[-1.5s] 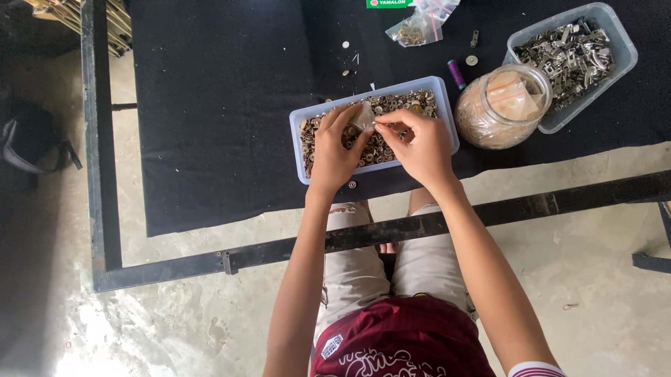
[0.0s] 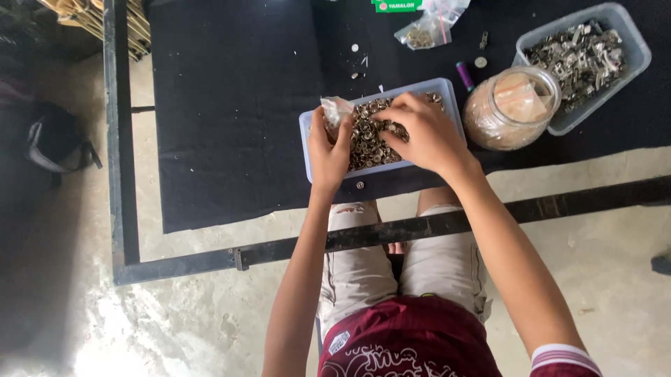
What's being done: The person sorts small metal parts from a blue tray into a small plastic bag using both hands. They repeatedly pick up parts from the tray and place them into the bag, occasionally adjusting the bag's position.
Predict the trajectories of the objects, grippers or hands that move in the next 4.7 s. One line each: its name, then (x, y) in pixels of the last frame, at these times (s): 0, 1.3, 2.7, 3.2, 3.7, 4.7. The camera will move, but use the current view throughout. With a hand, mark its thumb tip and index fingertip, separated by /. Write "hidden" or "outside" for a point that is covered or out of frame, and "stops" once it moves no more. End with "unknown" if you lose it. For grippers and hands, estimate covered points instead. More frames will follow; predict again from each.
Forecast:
small clear zip bag of metal parts: (335, 113) (375, 113) (371, 114) (372, 116) (382, 119) (347, 101)
left hand: (345, 118)/(337, 113) (392, 113)/(392, 104) (385, 118)/(390, 109) (388, 121)/(385, 101) (406, 126)/(400, 105) (360, 107)/(347, 96)
right hand: (384, 135)/(376, 121) (395, 116)/(395, 100) (393, 118)/(392, 108) (397, 114)/(396, 110) (404, 108)/(399, 109) (381, 128)/(391, 104)

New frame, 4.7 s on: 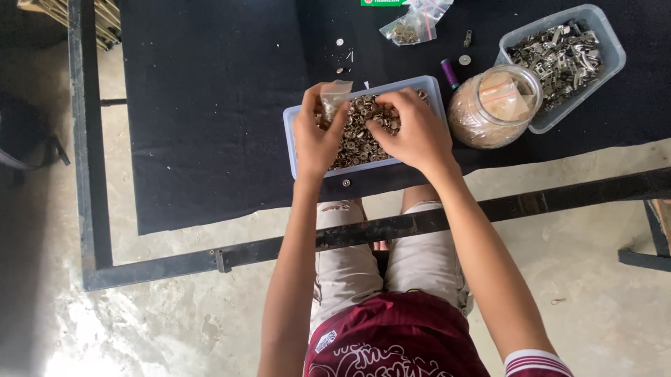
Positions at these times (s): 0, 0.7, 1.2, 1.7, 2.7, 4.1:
small clear zip bag of metal parts: (333, 98) (342, 107) (342, 103) (353, 109) (342, 112) (347, 118)
left hand: (347, 105)/(334, 93) (357, 109)/(352, 114) (348, 106)/(347, 116) (358, 119)/(351, 106) (349, 115)/(348, 123) (375, 143)/(346, 104)
right hand: (368, 127)/(378, 102) (371, 125)/(372, 113) (385, 115)/(373, 94) (379, 112)/(375, 107) (381, 115)/(373, 109) (390, 126)/(373, 120)

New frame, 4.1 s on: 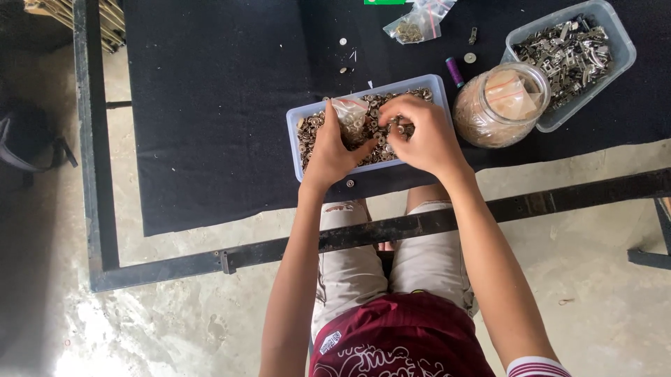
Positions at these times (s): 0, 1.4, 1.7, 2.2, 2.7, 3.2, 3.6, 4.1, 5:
small clear zip bag of metal parts: (351, 118) (336, 112) (323, 104) (328, 107) (330, 109) (340, 107) (328, 110) (335, 113) (348, 119)
left hand: (380, 144)/(350, 103) (336, 112)/(334, 124) (334, 109)/(327, 100) (340, 111)/(316, 100) (334, 116)/(328, 103) (335, 113)/(341, 113) (329, 109)/(333, 106) (341, 115)/(337, 106) (350, 122)/(359, 109)
right hand: (395, 126)/(378, 120) (375, 138)/(374, 126) (389, 118)/(379, 107) (374, 139)/(368, 127) (378, 127)/(380, 121) (391, 117)/(384, 107) (384, 125)/(382, 116) (385, 120)/(384, 115) (368, 145)/(371, 126)

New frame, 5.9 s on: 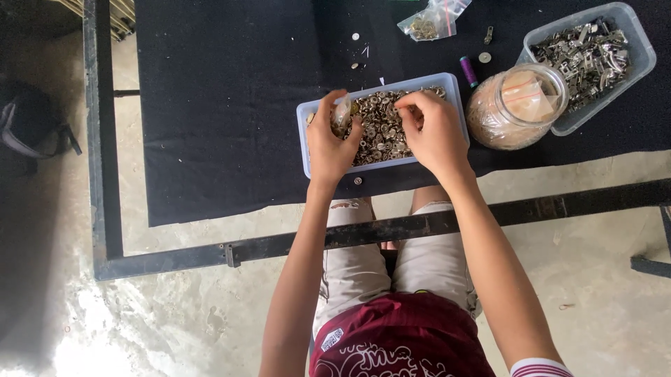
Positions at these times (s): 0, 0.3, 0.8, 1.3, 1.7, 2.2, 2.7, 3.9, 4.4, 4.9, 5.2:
small clear zip bag of metal parts: (342, 113) (352, 121) (364, 127) (357, 118) (366, 126) (362, 128) (360, 130) (342, 110) (346, 112) (350, 112) (352, 112)
left hand: (356, 119)/(347, 93) (367, 122)/(351, 115) (377, 134)/(375, 111) (364, 125)/(364, 97) (371, 132)/(380, 107) (376, 127)/(372, 114) (378, 128)/(374, 118) (368, 118)/(345, 98) (363, 115)/(355, 106) (371, 123)/(356, 92) (380, 130)/(355, 97)
right hand: (404, 110)/(398, 105) (373, 130)/(399, 96) (386, 129)/(386, 108) (390, 116)/(388, 96) (386, 121)/(386, 112) (386, 126)/(384, 119) (386, 130)/(383, 123) (391, 121)/(385, 123) (394, 119)/(389, 114) (404, 115)/(394, 107) (404, 118)/(396, 108)

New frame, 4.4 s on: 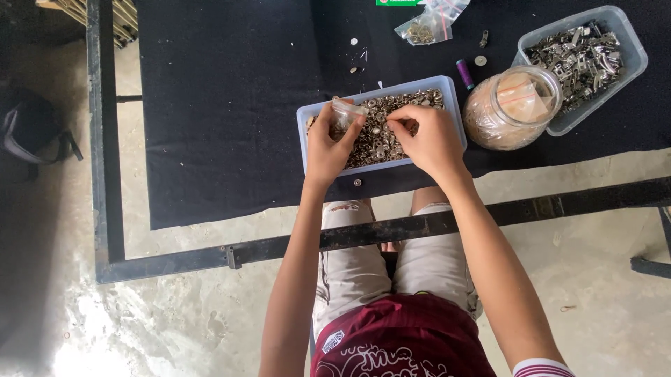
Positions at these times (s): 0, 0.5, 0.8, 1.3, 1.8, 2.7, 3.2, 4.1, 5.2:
small clear zip bag of metal parts: (345, 114) (349, 114) (351, 115) (345, 114) (342, 115) (355, 121) (350, 121) (359, 133) (346, 123)
left hand: (362, 117)/(354, 108) (370, 125)/(355, 94) (379, 131)/(353, 100) (363, 121)/(347, 102) (360, 115)/(346, 103) (369, 126)/(361, 108) (365, 127)/(362, 108) (370, 133)/(381, 124) (358, 112)/(361, 118)
right hand: (392, 121)/(387, 116) (402, 117)/(392, 109) (402, 120)/(394, 110) (376, 138)/(382, 117) (393, 122)/(387, 118) (379, 132)/(380, 125) (381, 133)/(381, 128) (383, 135)/(382, 130) (398, 123)/(391, 124)

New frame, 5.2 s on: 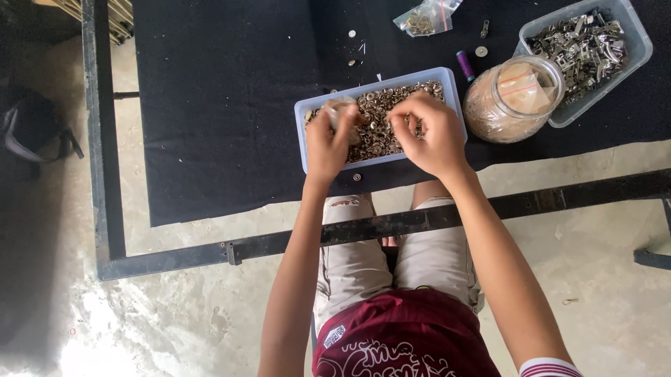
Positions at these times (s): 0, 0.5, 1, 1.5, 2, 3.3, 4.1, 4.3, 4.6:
small clear zip bag of metal parts: (343, 117) (333, 113) (366, 126) (393, 13) outside outside stops
empty clear zip bag: hidden hidden hidden hidden hidden (543, 60) (377, 113) (378, 99) (372, 114)
left hand: (355, 106)/(358, 111) (332, 106)/(342, 100) (369, 117)/(376, 116) (384, 124)/(373, 107) (382, 121)/(369, 105) (356, 109)/(370, 130) (374, 125)/(366, 114) (362, 116)/(357, 114) (364, 119)/(357, 104)
right hand: (396, 117)/(389, 117) (374, 128)/(382, 118) (386, 121)/(385, 119) outside/(410, 9) outside (558, 74)/(567, 73) (394, 93)/(398, 88) (408, 84)/(413, 80) (382, 96)/(389, 93)

